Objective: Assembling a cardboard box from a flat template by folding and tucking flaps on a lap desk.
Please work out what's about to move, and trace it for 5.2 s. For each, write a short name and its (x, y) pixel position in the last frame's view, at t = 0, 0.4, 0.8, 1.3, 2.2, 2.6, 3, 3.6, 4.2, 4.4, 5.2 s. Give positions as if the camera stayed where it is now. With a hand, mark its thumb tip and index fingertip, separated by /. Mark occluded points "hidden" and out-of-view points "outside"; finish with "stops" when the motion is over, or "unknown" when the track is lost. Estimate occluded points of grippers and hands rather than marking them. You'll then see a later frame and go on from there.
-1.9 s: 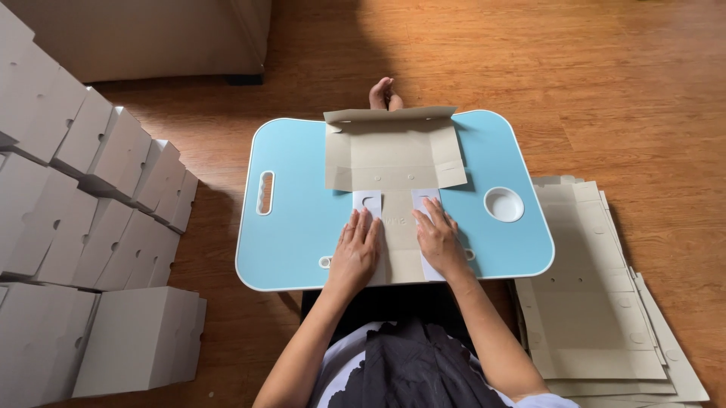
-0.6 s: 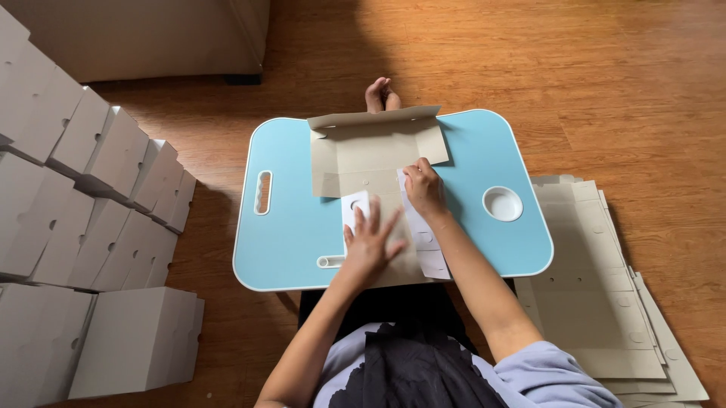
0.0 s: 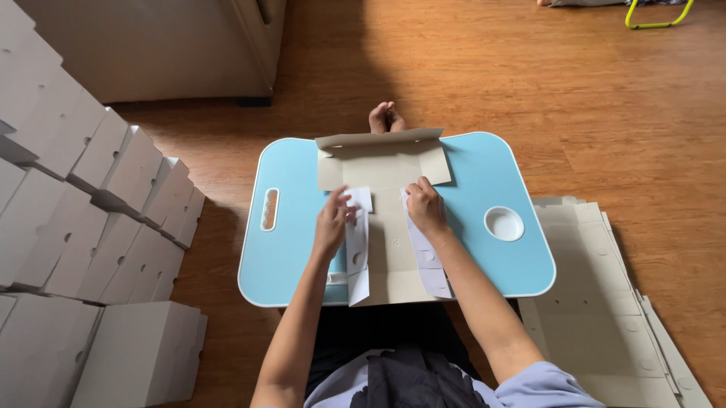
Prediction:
white and tan cardboard box template: (386, 210) (387, 216) (385, 220) (390, 228) (398, 240) (397, 238) (398, 239) (399, 241) stops
left hand: (340, 201)/(342, 188) (350, 198)/(354, 192) (348, 194)/(336, 179) (346, 194)/(341, 188) (368, 196)/(369, 181) (368, 197)/(369, 179) (364, 193)/(338, 155) (371, 185)/(362, 151) (378, 175)/(366, 158) (379, 174)/(365, 154) (380, 378)/(358, 337)
right hand: (413, 193)/(409, 193) (415, 189)/(412, 189) (411, 186)/(409, 168) (380, 179)/(383, 160) (432, 169)/(436, 160) (414, 166)/(409, 158) (407, 175)/(433, 139) (397, 175)/(410, 141) (391, 172)/(404, 153) (395, 169)/(405, 151) (460, 370)/(481, 324)

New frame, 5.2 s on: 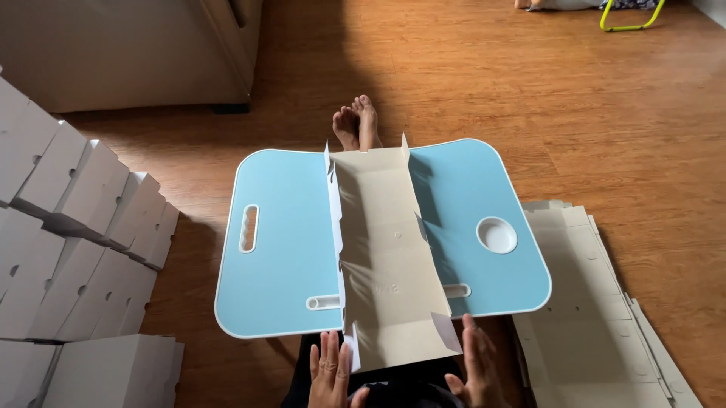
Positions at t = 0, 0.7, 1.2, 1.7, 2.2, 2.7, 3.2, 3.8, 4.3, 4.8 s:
white and tan cardboard box template: (382, 252) (384, 243) (380, 239) (375, 250) (383, 251) (379, 242) (373, 237) (369, 238) (372, 239) (380, 240)
left hand: (368, 388)/(346, 347) (347, 341)/(356, 321) (337, 318)/(339, 304) (325, 325)/(320, 341) (326, 314)/(315, 319) (416, 334)/(414, 331) (400, 326)/(402, 312) (398, 329)/(403, 312) (400, 332)/(412, 311) (316, 284)/(324, 263)
right hand: (448, 377)/(468, 330) (432, 349)/(431, 327) (428, 338)/(428, 322) (424, 336)/(426, 319) (426, 324)/(431, 331) (421, 315)/(417, 321) (417, 318)/(411, 304) (416, 316)/(428, 288) (415, 320)/(413, 313) (423, 329)/(417, 312)

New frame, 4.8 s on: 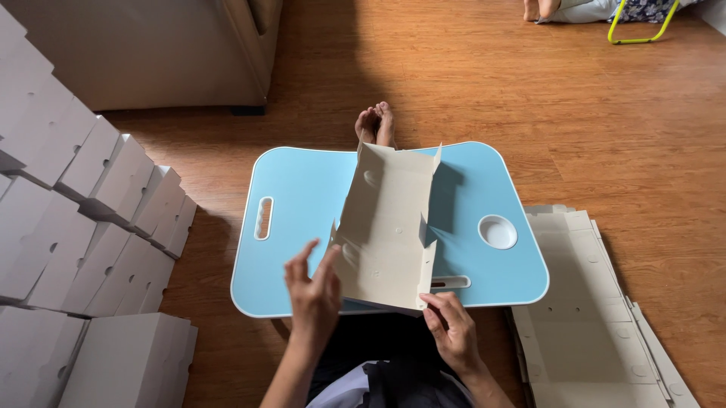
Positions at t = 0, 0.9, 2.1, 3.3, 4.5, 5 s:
white and tan cardboard box template: (388, 230) (407, 224) stops
left hand: (328, 267)/(336, 248) (374, 290)/(369, 284) (380, 291)/(376, 276) (386, 295)/(383, 281) (391, 298)/(382, 278) (385, 295)/(372, 270)
right hand: (427, 312)/(421, 297) (377, 328)/(378, 300) (404, 305)/(397, 290) stops

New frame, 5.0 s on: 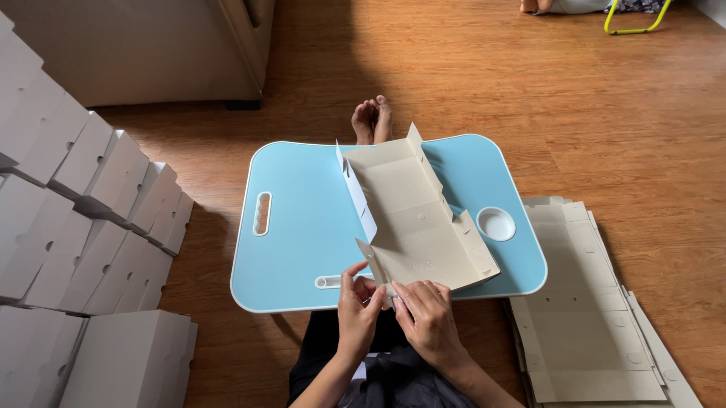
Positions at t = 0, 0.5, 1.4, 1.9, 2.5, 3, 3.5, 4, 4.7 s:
white and tan cardboard box template: (410, 219) (405, 217) (390, 222) (386, 223) (379, 221) (378, 213) (371, 219) (368, 226) (364, 230)
left hand: (382, 288)/(369, 264) (378, 284)/(385, 275) (340, 279)/(346, 269) (335, 286)/(343, 269) (416, 208)/(412, 195) (411, 207)/(420, 199) (410, 229)/(415, 223) (406, 234)/(414, 222) (405, 242)/(406, 234)
right hand: (397, 298)/(392, 285) (385, 308)/(379, 294) (462, 268)/(457, 251) (435, 266)/(443, 239) (425, 271)/(428, 252) (429, 241)/(436, 220) (424, 236)/(424, 228) (425, 235)/(423, 238) (411, 233)/(416, 241)

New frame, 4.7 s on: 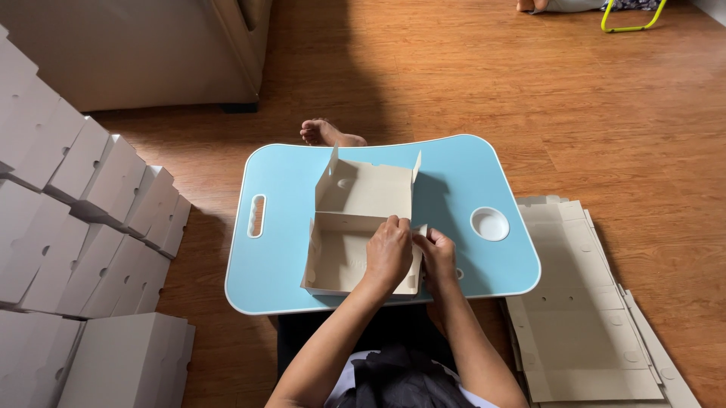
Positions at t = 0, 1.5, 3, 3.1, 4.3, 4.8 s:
white and tan cardboard box template: (361, 229) (365, 226) (405, 226) (406, 228) (418, 234) (420, 234)
left hand: (401, 241)/(403, 233) (413, 249)/(414, 243) (361, 262)/(348, 237) (361, 263)/(350, 243) (378, 260)/(370, 243) (378, 258)/(370, 242)
right hand: (407, 232)/(412, 240) (422, 229)/(417, 227) (362, 247)/(355, 225) (360, 247)/(356, 233) (396, 251)/(387, 244) (398, 251)/(389, 244)

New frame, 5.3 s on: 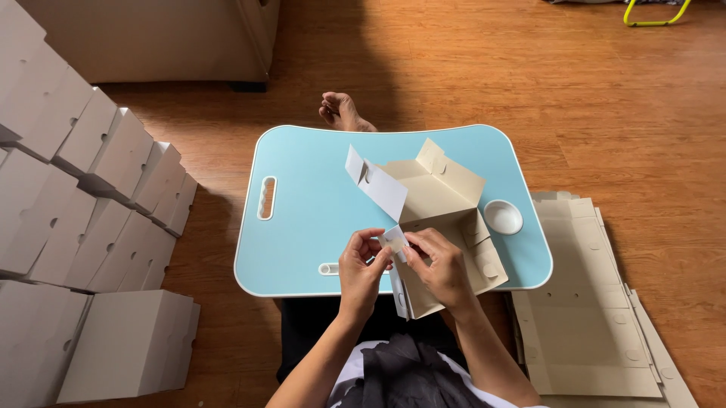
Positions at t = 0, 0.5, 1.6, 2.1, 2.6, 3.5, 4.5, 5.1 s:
white and tan cardboard box template: (436, 222) (437, 222) (418, 228) (418, 226) (401, 217) (414, 240) (389, 250) (386, 244)
left hand: (390, 249)/(383, 231) (392, 249)/(385, 232) (373, 242)/(360, 225) (377, 247)/(359, 204) (350, 242)/(335, 194) (331, 243)/(331, 223) (399, 258)/(405, 264) (412, 251)/(424, 248)
right hand: (403, 248)/(401, 236) (402, 250)/(403, 237) (406, 250)/(399, 219) (463, 186)/(462, 173) (461, 183)/(452, 175) (455, 243)/(495, 210) (447, 276)/(445, 262) (451, 267)/(455, 259)

